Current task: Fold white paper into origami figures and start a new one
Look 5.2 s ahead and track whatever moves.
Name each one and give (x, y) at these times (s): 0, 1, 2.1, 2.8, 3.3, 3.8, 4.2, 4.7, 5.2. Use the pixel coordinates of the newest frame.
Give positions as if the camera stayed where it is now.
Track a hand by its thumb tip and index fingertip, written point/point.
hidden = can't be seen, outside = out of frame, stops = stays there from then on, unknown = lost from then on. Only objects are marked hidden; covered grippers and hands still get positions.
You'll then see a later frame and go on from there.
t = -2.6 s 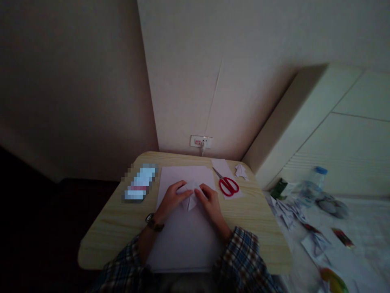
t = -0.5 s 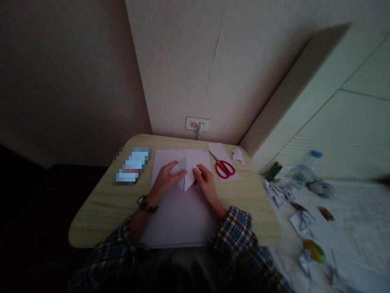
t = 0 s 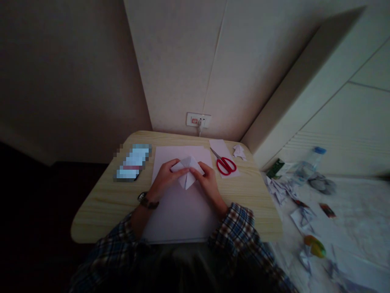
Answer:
folded white origami paper: (187, 173) (191, 171) (190, 165) (188, 168) (186, 173) (184, 175) (182, 176) (180, 178) (178, 177)
left hand: (191, 168)/(186, 168) (190, 168)/(188, 171) (182, 160)/(187, 161) (189, 165)/(188, 162) (186, 164)/(184, 168) (184, 163)/(183, 169) (181, 162)/(184, 168) stops
right hand: (191, 168)/(191, 173) (197, 165)/(197, 172) (203, 170)/(196, 162) (196, 166)/(196, 172) (194, 169)/(194, 170) (194, 172)/(189, 168) (192, 173)/(186, 170) (190, 176)/(182, 165) (189, 179)/(180, 165)

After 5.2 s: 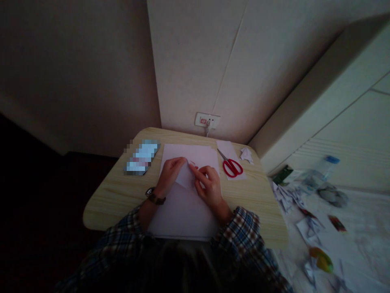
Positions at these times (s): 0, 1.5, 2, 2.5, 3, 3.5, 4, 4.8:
right hand: (196, 178)/(188, 163) (194, 179)/(187, 164) (196, 178)/(187, 164) (196, 179)/(186, 164) (196, 179)/(186, 164) (195, 179)/(186, 164) (195, 174)/(191, 167) (192, 171)/(192, 178)

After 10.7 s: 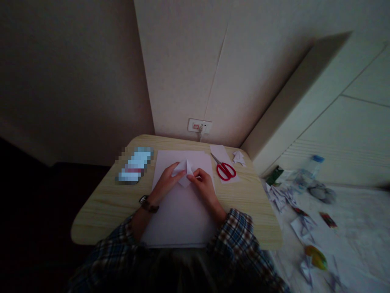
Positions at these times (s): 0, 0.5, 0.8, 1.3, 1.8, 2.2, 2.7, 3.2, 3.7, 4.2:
folded white origami paper: (184, 173) (184, 172) (186, 176) (188, 179) (189, 180) (187, 180) (188, 183) (188, 183) (181, 166) (183, 167)
left hand: (187, 170)/(187, 167) (190, 177)/(187, 168) (190, 179)/(189, 171) (190, 183)/(191, 170) (192, 185)/(192, 174) (192, 180)/(190, 171) (192, 182)/(188, 172) (192, 185)/(189, 173) (179, 164)/(171, 155) (189, 173)/(189, 172)
right hand: (188, 175)/(193, 180) (187, 175)/(194, 181) (191, 173)/(193, 177) (192, 173)/(192, 174) (192, 172)/(197, 178) (192, 171)/(194, 177) (193, 172)/(194, 177) (196, 171)/(197, 177) (187, 177)/(192, 182) (188, 173)/(192, 181)

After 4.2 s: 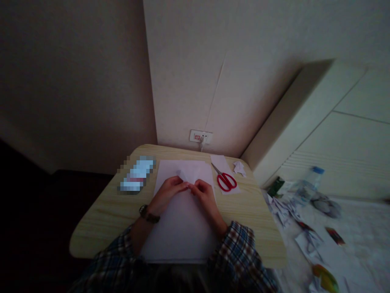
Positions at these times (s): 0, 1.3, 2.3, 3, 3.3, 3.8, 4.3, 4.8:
folded white origami paper: (185, 177) (194, 179) (193, 177) (196, 174) (199, 174) (201, 174) (197, 173) (197, 173)
left hand: (190, 183)/(190, 182) (189, 182)/(185, 179) (190, 185)/(188, 179) (188, 184)/(188, 183) (188, 186)/(193, 183) (193, 187)/(194, 184) (190, 180)/(186, 175) (188, 178)/(185, 178)
right hand: (189, 184)/(193, 192) (202, 180)/(200, 176) (199, 181)/(197, 182) (200, 180)/(200, 182) (201, 179)/(202, 181) (203, 178)/(204, 181) (201, 179)/(202, 181) (200, 180)/(202, 182)

